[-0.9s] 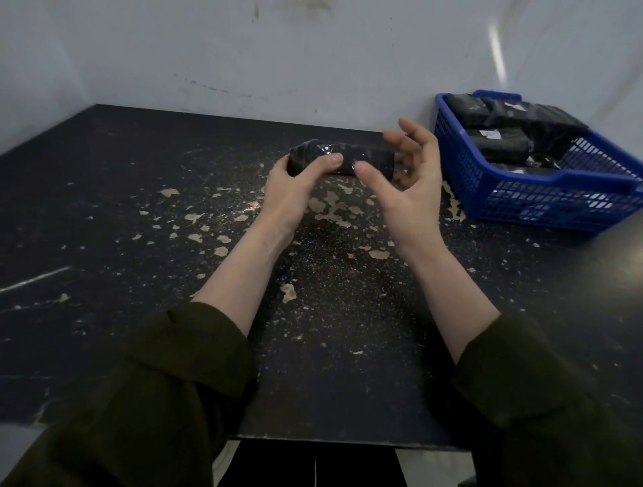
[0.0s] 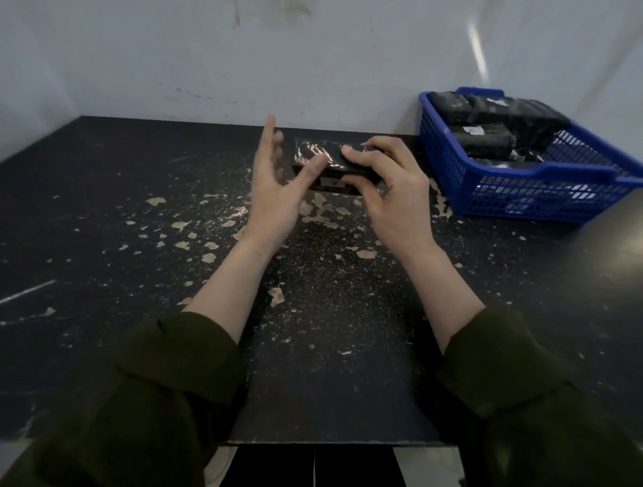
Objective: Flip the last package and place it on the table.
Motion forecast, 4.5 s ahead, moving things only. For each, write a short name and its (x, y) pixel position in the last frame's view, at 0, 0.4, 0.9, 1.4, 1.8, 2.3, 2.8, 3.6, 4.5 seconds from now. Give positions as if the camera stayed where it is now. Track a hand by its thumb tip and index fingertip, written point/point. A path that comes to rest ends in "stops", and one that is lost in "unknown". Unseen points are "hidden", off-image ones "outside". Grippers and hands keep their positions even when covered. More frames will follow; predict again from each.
black wrapped package with white A label: (337, 166) (337, 172) (343, 172) (350, 146) (330, 164) (354, 162) (360, 158) (366, 155) (390, 132)
left hand: (324, 156)/(281, 122) (319, 172)/(325, 143) (324, 169)/(334, 150) (303, 151)/(309, 149) (326, 154)/(297, 165) (334, 182)/(318, 159) (315, 157)/(310, 173) (370, 178)/(338, 162) (384, 147)/(367, 133)
right hand: (354, 173)/(351, 148) (355, 175)/(353, 152) (358, 171)/(363, 153) (367, 173)/(385, 130) (348, 186)/(361, 127) (389, 146)/(405, 125) (376, 175)/(395, 138) (385, 177)/(394, 153) (393, 160)/(407, 132)

